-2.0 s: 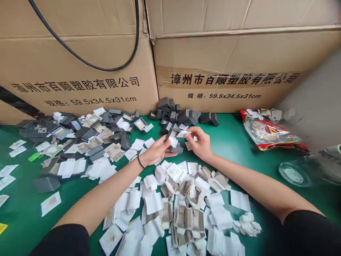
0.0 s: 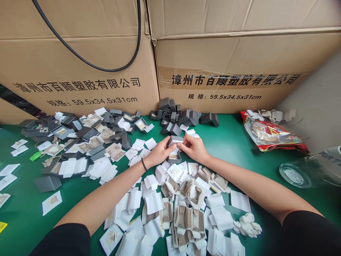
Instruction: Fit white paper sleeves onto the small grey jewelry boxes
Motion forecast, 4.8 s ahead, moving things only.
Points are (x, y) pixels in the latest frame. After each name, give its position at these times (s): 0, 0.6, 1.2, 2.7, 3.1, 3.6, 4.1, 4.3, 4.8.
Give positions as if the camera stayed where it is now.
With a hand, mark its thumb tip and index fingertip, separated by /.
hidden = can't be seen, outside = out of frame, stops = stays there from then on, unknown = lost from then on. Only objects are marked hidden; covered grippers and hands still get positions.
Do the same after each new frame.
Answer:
folded white paper sleeve: hidden hidden hidden hidden hidden (190, 143) (182, 139) stops
left hand: (177, 144)/(175, 146) (178, 145)/(178, 145) (179, 148)/(179, 142) (179, 150)/(181, 145) (178, 151)/(179, 146) (172, 139)/(173, 140) (173, 140)/(175, 141) (174, 144)/(178, 140) (175, 144)/(178, 140)
right hand: (178, 144)/(184, 147) (180, 145)/(179, 142) (180, 143)/(176, 139) (182, 143)/(179, 137) (181, 146)/(176, 143) (183, 139)/(181, 136) (185, 139)/(180, 138) (184, 138)/(180, 137) (183, 137)/(181, 134)

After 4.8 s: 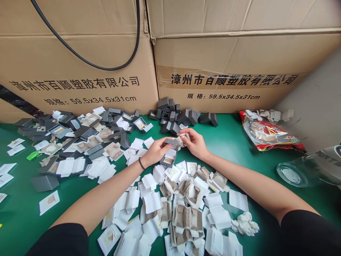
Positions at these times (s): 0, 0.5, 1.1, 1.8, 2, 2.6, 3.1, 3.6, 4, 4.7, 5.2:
folded white paper sleeve: (181, 141) (180, 138) (178, 136) (175, 137) (174, 137) (175, 137) (177, 138) (177, 138) (181, 137) (181, 134) (179, 136)
left hand: (174, 143)/(177, 140) (172, 140)/(173, 137) (175, 146)/(178, 142) (171, 143)/(175, 140) (171, 143)/(175, 141) (172, 146)/(177, 143) (174, 148)/(177, 146) (175, 150)/(179, 149) (174, 150)/(179, 147) (171, 143)/(166, 141) (168, 141)/(171, 137)
right hand: (182, 136)/(180, 133) (183, 135)/(181, 132) (184, 134)/(183, 132) (180, 138)/(175, 138) (179, 140)/(175, 138) (180, 139)/(176, 134) (178, 142)/(176, 132) (178, 143)/(176, 131) (180, 141)/(180, 127) (181, 138)/(179, 129) (180, 141)/(177, 133)

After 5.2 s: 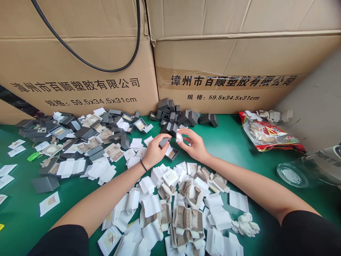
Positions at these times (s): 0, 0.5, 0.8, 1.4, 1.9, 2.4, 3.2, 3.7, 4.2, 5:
folded white paper sleeve: (179, 137) (175, 143) (174, 145) (174, 145) (175, 148) (174, 147) (171, 146) (170, 146) (171, 146) (177, 150)
left hand: (168, 142)/(171, 138) (177, 150)/(170, 138) (177, 152)/(169, 139) (176, 151)/(169, 139) (176, 150)/(168, 139) (174, 146)/(168, 138) (173, 144)/(167, 137) (173, 144)/(167, 137) (172, 142)/(166, 137) (177, 152)/(171, 141)
right hand: (180, 142)/(177, 134) (176, 150)/(173, 139) (174, 152)/(171, 141) (174, 153)/(170, 141) (174, 155)/(170, 144) (173, 155)/(170, 138) (173, 153)/(175, 153) (172, 155)/(176, 155) (173, 154)/(177, 153) (171, 156)/(173, 148)

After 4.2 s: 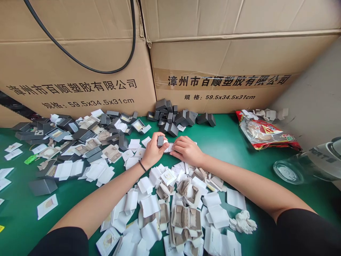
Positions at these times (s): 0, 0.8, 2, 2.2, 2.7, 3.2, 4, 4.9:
small grey hinged jewelry box: (162, 143) (167, 147) stops
folded white paper sleeve: (168, 146) (174, 150) (174, 153) hidden hidden hidden hidden hidden
left hand: (170, 142)/(164, 138) (174, 152)/(169, 141) (175, 153)/(171, 140) (174, 152)/(171, 140) (173, 152)/(171, 140) (173, 150)/(171, 140) (171, 148)/(173, 140) (171, 146)/(171, 140)
right hand: (170, 154)/(175, 153) (169, 156)/(170, 148) (172, 154)/(172, 154) (171, 155)/(172, 155) (170, 157)/(169, 154) (170, 156)/(170, 154) (168, 167)/(169, 157) (169, 161)/(171, 156)

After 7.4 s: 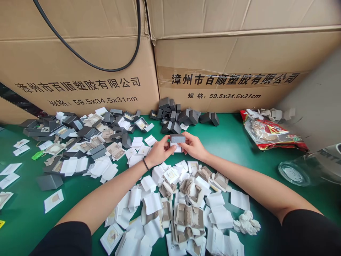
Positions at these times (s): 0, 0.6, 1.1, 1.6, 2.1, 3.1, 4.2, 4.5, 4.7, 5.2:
small grey hinged jewelry box: (177, 143) (181, 144) (180, 145) (178, 146) (179, 145) (181, 143) (179, 139) (180, 140) (182, 138) (182, 129)
left hand: (177, 147)/(175, 141) (179, 153)/(175, 146) (177, 149)/(173, 146) (175, 145)/(168, 149) (176, 148)/(173, 147) (177, 150)/(182, 141) (175, 149)/(181, 139) (174, 148)/(184, 142) (175, 146)/(187, 140) (178, 132)/(185, 118)
right hand: (178, 143)/(179, 141) (182, 140)/(184, 142) (180, 144)/(179, 142) (177, 145)/(176, 143) (180, 143)/(177, 140) (178, 144)/(181, 142) (177, 149)/(174, 135) (178, 148)/(175, 136) (184, 142)/(179, 134) (183, 139)/(180, 132)

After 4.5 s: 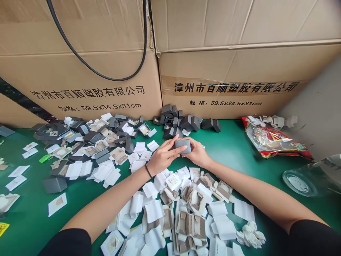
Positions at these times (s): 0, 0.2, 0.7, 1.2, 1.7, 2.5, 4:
small grey hinged jewelry box: (183, 146) (185, 144) (184, 135) hidden hidden hidden hidden
small grey hinged jewelry box: hidden hidden hidden hidden hidden (181, 157) (158, 140)
left hand: (176, 154)/(186, 149) (178, 152)/(189, 147) (180, 137)/(187, 124) (130, 128)/(125, 121) (143, 137)/(145, 121) (181, 167)/(193, 161) (151, 133)/(164, 136)
right hand: (181, 154)/(178, 142) (186, 148)/(182, 140) (185, 145)/(182, 138) (180, 158)/(176, 159) (179, 157)/(176, 160) (180, 159)/(174, 156) (176, 154)/(173, 155)

